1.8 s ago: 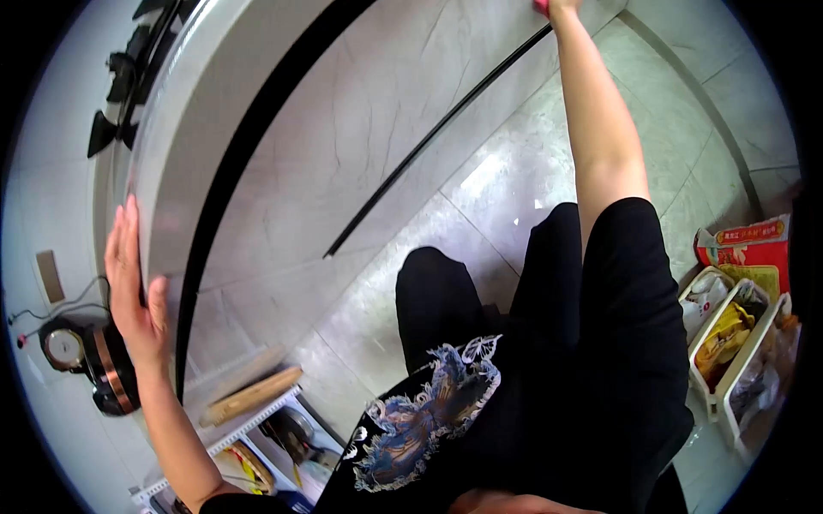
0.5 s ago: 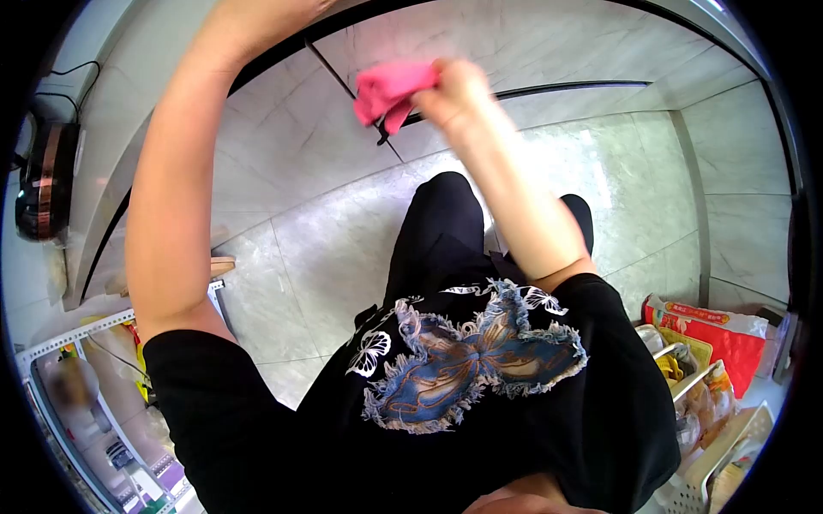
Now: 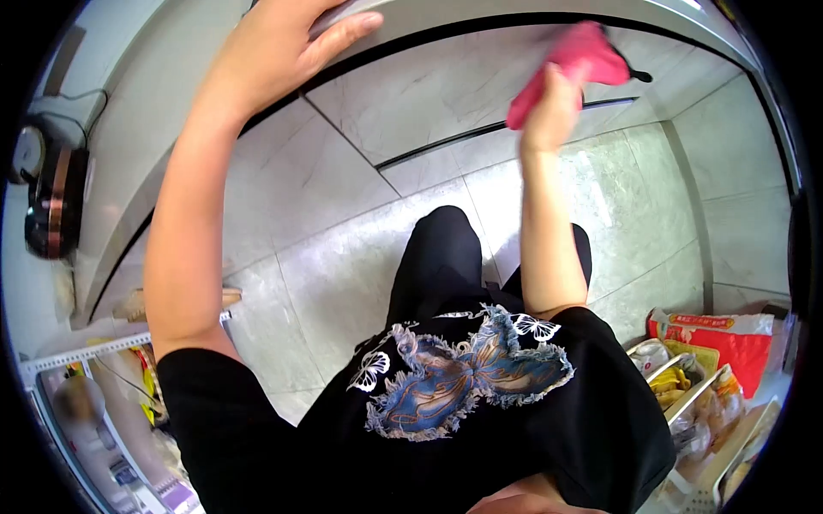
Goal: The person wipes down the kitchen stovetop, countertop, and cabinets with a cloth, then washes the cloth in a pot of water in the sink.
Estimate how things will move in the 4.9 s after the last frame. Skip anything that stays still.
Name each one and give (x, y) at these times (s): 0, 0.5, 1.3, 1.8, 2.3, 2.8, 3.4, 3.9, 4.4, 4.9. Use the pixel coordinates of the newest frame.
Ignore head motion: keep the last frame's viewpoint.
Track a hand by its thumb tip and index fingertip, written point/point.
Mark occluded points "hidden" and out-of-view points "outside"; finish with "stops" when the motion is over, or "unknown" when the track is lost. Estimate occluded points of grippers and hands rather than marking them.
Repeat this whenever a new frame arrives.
pink cloth with black trim: (576, 62) (385, 68) (627, 42) (676, 45) (594, 40) (501, 45) (649, 80) (502, 132) (627, 99) (619, 106)
left hand: (377, 23)/outside (353, 25)/outside (365, 8)/outside (370, 7)/outside (374, 1)/outside (608, 32)/(651, 6) (614, 14)/outside (615, 12)/outside (615, 12)/outside (605, 1)/outside
right hand: (550, 69)/(576, 56) (365, 108)/(352, 95) (589, 39)/(604, 20) (666, 44)/(681, 34) (557, 40)/(591, 22) (471, 70)/(481, 33) (645, 72)/(660, 73) (473, 132)/(506, 119) (627, 94)/(634, 94) (626, 103)/(628, 101)

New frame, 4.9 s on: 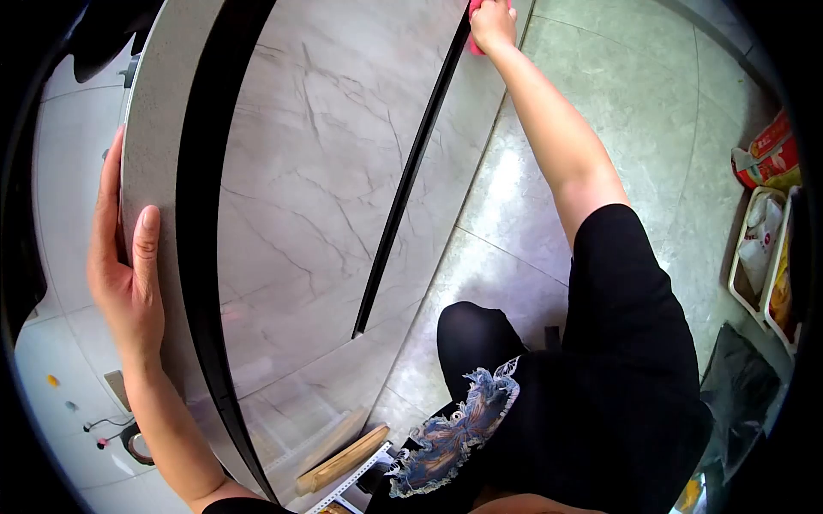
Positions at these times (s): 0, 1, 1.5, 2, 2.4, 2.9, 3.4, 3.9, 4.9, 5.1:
pink cloth with black trim: (481, 23) (475, 35) (420, 155) (388, 275) (383, 299) (400, 253) (376, 313) (401, 217) (388, 212) (411, 156)
left hand: (150, 209)/(125, 150) (150, 234)/(129, 181) (183, 289)/(159, 232) (211, 357)/(184, 356) (212, 401)/(201, 403) (229, 410)/(198, 403) (201, 419)/(187, 416) (206, 413)/(184, 415) (219, 305)/(178, 283) (234, 316)/(202, 286)
right hand: (479, 12)/(481, 6) (486, 40)/(486, 25) (419, 177)/(424, 166) (411, 274)/(385, 277) (402, 303)/(375, 305) (413, 249)/(392, 257) (400, 310)/(366, 324) (405, 238)/(386, 217) (393, 237)/(376, 208) (407, 180)/(398, 139)

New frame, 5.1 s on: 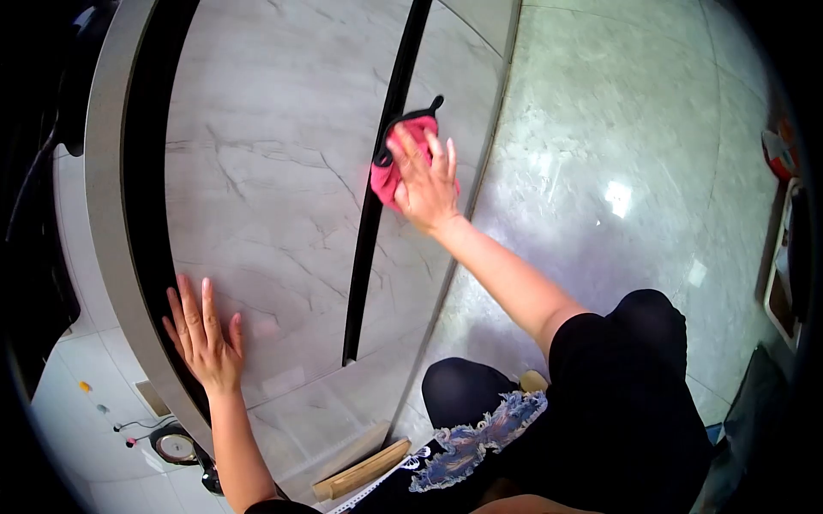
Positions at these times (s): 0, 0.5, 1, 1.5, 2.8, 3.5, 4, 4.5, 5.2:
pink cloth with black trim: (405, 157) (486, 68) (457, 219) (418, 322) (456, 178) (474, 117) (358, 241) (407, 185) (438, 91)
left hand: (233, 311)/(203, 280) (217, 315)/(198, 282) (221, 308)/(208, 277) (242, 278)/(239, 247) (241, 278)/(234, 247) (228, 296)/(225, 252) (221, 309)/(216, 266) stops
right hand: (405, 182)/(389, 140) (482, 59)/(496, 47) (456, 214)/(467, 210) (430, 307)/(432, 316) (435, 189)/(455, 172) (459, 113)/(474, 102) (326, 289)/(319, 237) (381, 208)/(390, 187) (404, 103)/(416, 80)

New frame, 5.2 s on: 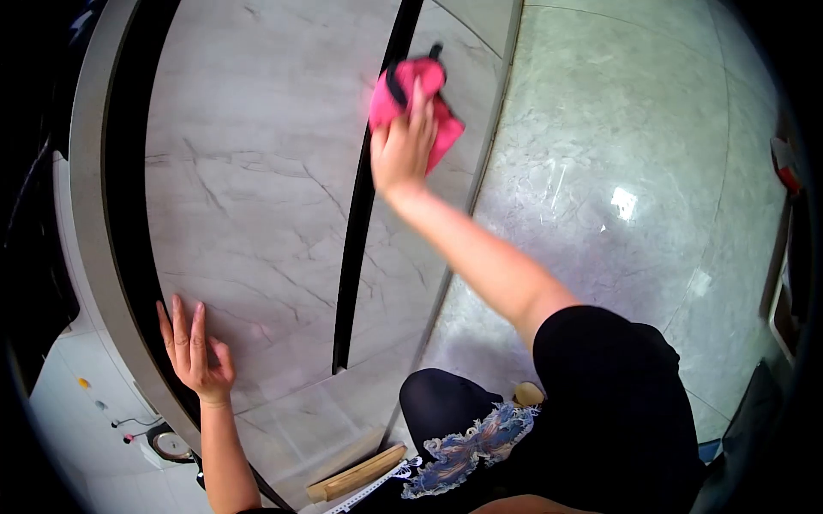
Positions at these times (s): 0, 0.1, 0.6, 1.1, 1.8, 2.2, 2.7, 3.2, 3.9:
pink cloth with black trim: (414, 108) (403, 147) (491, 80) (414, 299) (270, 224) (229, 295) (223, 349) (204, 118) (275, 294)
left hand: (206, 343)/(196, 305) (207, 344)/(196, 306) (207, 343)/(198, 303) (213, 333)/(206, 300) (252, 394)/(233, 382) (233, 413)/(221, 399) (238, 419)/(225, 406) (249, 422)/(233, 412) (246, 415)/(233, 407)
right hand: (378, 123)/(390, 97) (368, 165)/(381, 127) (477, 66)/(486, 65) (411, 292)/(421, 286) (270, 271)/(251, 218) (262, 321)/(227, 331) (249, 389)/(223, 391) (223, 142)/(189, 136) (287, 340)/(249, 304)

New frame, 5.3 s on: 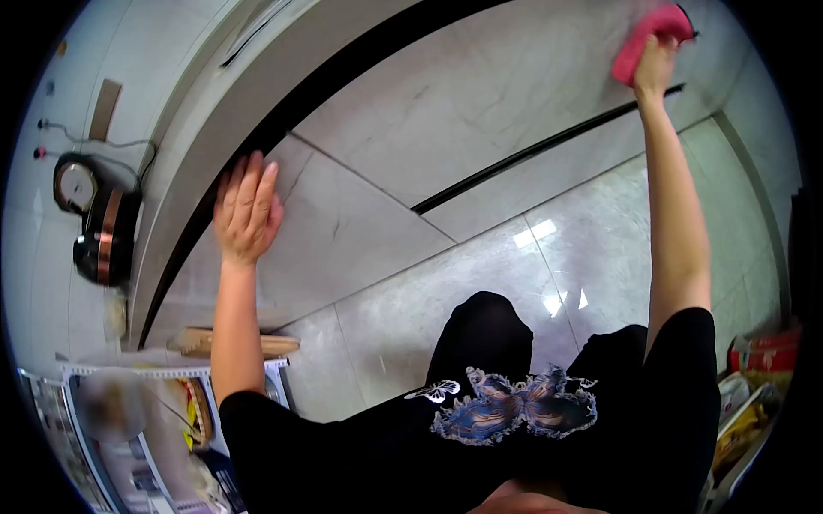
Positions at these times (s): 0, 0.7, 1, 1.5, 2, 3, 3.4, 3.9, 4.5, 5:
pink cloth with black trim: (651, 40) (344, 178) (363, 168) (369, 156) (385, 159) (410, 106) (424, 160) (433, 202) (644, 127) (646, 130)
left hand: (263, 186)/(269, 158) (246, 227)/(211, 206) (253, 224)/(230, 203) (257, 224)/(244, 200) (259, 220)/(245, 194) (230, 241)/(215, 208) (243, 240)/(226, 202) (223, 223)/(210, 195) (226, 217)/(202, 202) (238, 211)/(192, 186)
right hand: (630, 26)/(645, 18) (347, 215)/(306, 206) (373, 195)/(334, 184) (373, 192)/(351, 181) (387, 197)/(367, 181) (423, 144)/(404, 117) (607, 81)/(645, 67) (429, 230)/(412, 226) (646, 112)/(642, 115) (661, 115)/(655, 118)

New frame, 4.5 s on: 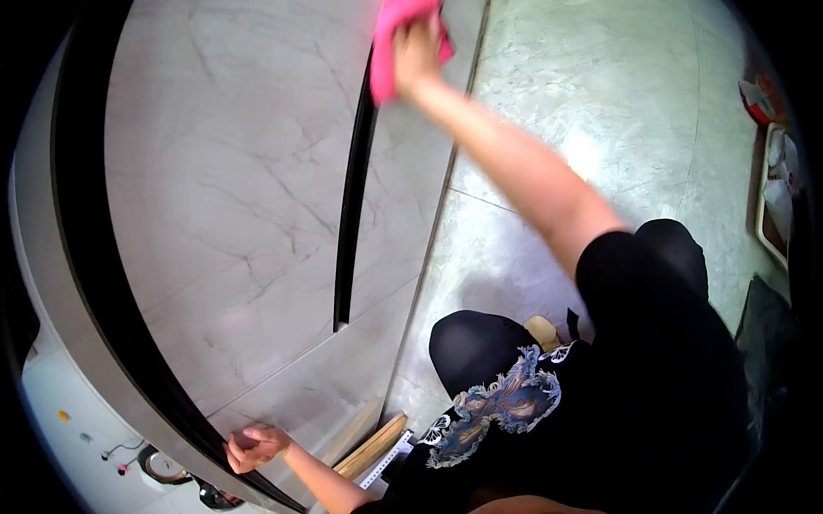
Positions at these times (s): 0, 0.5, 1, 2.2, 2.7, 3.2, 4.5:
pink cloth with black trim: (405, 39) (410, 37) (435, 134) (780, 277) hidden hidden hidden
left hand: (242, 434)/(226, 436) (242, 428)/(213, 437) (242, 427)/(211, 436) (347, 370)/(298, 343) (382, 353)/(359, 299) (358, 153)/(360, 150) unknown
right hand: (386, 29)/(394, 30) (402, 11)/(407, 16) (416, 135)/(429, 124) unknown

